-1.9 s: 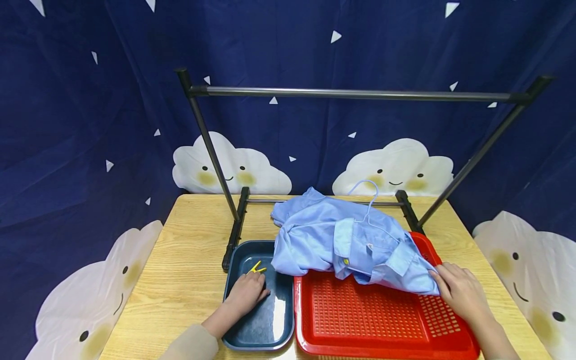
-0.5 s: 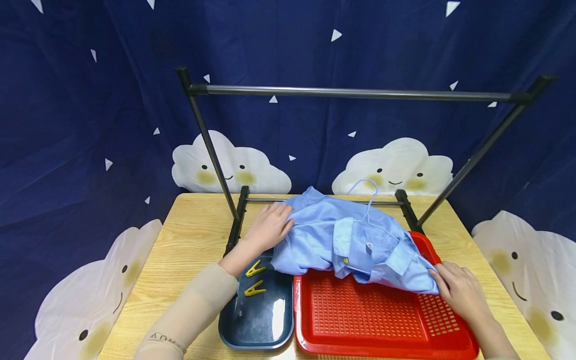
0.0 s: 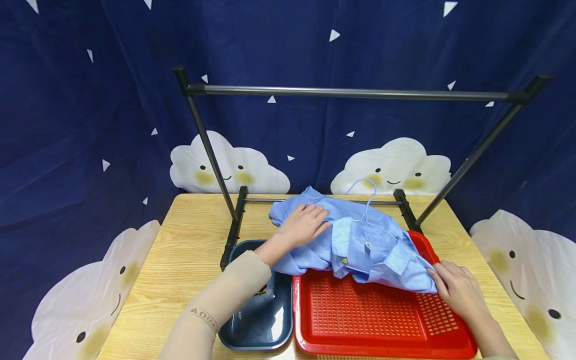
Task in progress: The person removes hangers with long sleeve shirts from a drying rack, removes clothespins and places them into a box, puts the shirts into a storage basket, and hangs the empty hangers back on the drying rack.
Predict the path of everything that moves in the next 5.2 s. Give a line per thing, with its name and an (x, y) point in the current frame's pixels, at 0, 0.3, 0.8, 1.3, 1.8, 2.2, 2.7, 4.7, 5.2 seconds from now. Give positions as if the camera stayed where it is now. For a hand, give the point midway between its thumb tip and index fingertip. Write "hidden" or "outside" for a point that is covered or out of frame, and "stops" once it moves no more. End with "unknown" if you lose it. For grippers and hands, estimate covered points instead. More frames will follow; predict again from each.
light blue wire hanger: (364, 233) (364, 233) (364, 233) (364, 233) (365, 233) (366, 232) (366, 232) (353, 227) (354, 227)
left hand: (331, 219) (336, 223) (340, 225) (344, 224) (344, 224) (343, 224) (344, 224) (337, 216) (338, 214)
right hand: (432, 274) (432, 273) (431, 273) (432, 273) (432, 269) (422, 242) (401, 242) unknown

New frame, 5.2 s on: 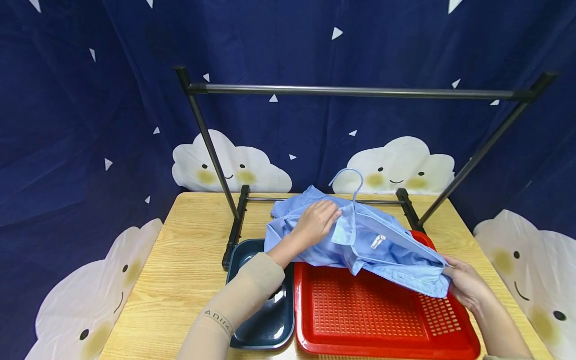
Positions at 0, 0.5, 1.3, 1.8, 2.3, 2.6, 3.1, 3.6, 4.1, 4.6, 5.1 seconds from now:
light blue wire hanger: (356, 227) (362, 227) (365, 230) (365, 230) (367, 231) (369, 231) (370, 234) (376, 236) (400, 236) (422, 236) (426, 232)
left hand: (340, 214) (347, 213) (352, 217) (351, 218) (354, 219) (355, 220) (356, 222) (357, 222) (345, 213) (329, 205) (316, 199)

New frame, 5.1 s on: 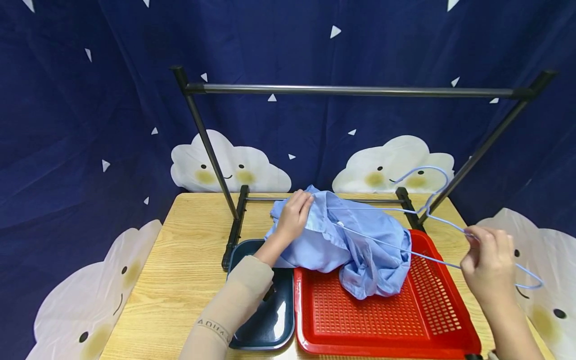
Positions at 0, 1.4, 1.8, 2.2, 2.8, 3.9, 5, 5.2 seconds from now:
light blue wire hanger: (426, 232) (451, 220) (462, 217) (469, 216) (470, 217) (461, 216) stops
left hand: (315, 199) (313, 201) (354, 214) (392, 232) (406, 260) (392, 292) (396, 275) (390, 261)
right hand: (477, 235) (514, 232) (523, 232) (530, 233) (530, 233) (521, 230) stops

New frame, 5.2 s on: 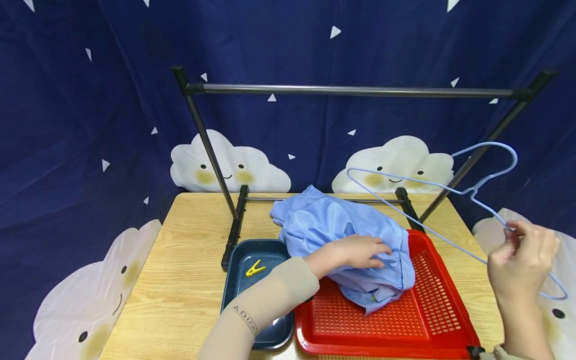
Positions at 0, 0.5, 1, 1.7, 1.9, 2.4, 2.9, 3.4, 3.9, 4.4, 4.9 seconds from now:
light blue wire hanger: (460, 213) (460, 204) (463, 191) (467, 175) (468, 171) (469, 151) (452, 149) (436, 157) (424, 160) stops
left hand: (389, 261) (335, 217) (261, 183) (223, 180) stops
right hand: (519, 227) (521, 218) (522, 205) (526, 187) (524, 181) (519, 161) (495, 156) (474, 163) (458, 166) (450, 168) (448, 169)

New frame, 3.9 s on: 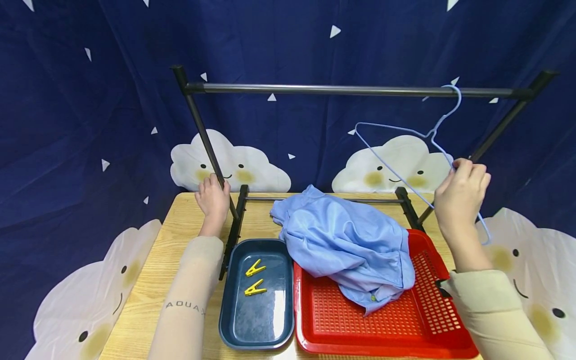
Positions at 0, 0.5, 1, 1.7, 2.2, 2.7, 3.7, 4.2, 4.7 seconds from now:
left hand: (224, 179) (224, 178) (224, 179) (229, 176) (286, 190) (315, 216) (319, 223) stops
right hand: (458, 165) (450, 168) (448, 169) (404, 184) (373, 205) (363, 221) (361, 226) (361, 223) (358, 216)

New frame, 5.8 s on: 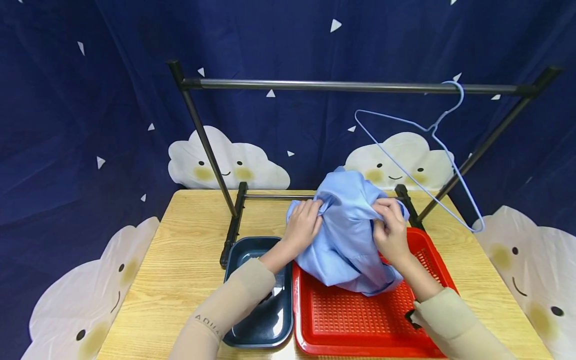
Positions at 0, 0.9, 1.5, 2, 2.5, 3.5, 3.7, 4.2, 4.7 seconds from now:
light blue long sleeve shirt: (349, 233) (366, 256) (365, 265) (358, 269) (360, 271) (364, 275) stops
left hand: (324, 209) (340, 229) (345, 245) (343, 253) (343, 265) (344, 278) (342, 277) (343, 244) (340, 229)
right hand: (376, 213) (407, 241) (414, 259) (401, 267) (388, 273) (377, 285) (378, 284) (392, 264) (382, 232)

